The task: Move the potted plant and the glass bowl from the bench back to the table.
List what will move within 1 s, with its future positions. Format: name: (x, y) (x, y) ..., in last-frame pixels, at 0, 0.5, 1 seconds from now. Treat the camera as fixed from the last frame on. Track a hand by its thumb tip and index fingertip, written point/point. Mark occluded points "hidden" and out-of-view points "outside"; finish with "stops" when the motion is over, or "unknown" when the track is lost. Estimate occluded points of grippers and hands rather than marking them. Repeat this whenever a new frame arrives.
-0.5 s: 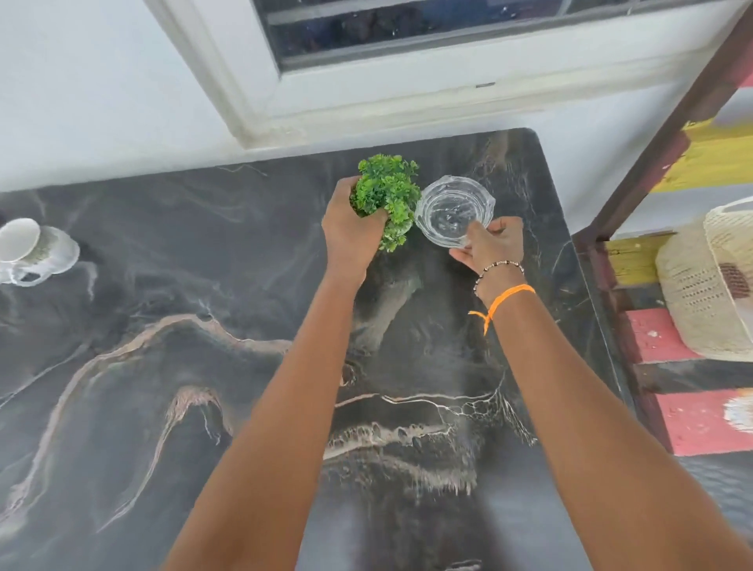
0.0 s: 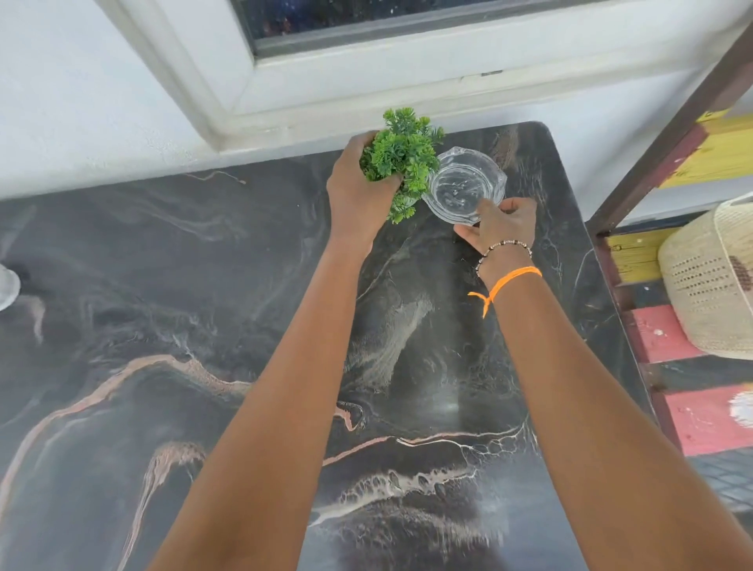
clear glass bowl: (464, 185) (471, 180) (477, 194)
left hand: (395, 179)/(377, 133) (413, 170)/(386, 120) (370, 194)/(347, 149)
right hand: (479, 201)/(499, 206) (488, 206)/(504, 203) (482, 199)/(484, 202)

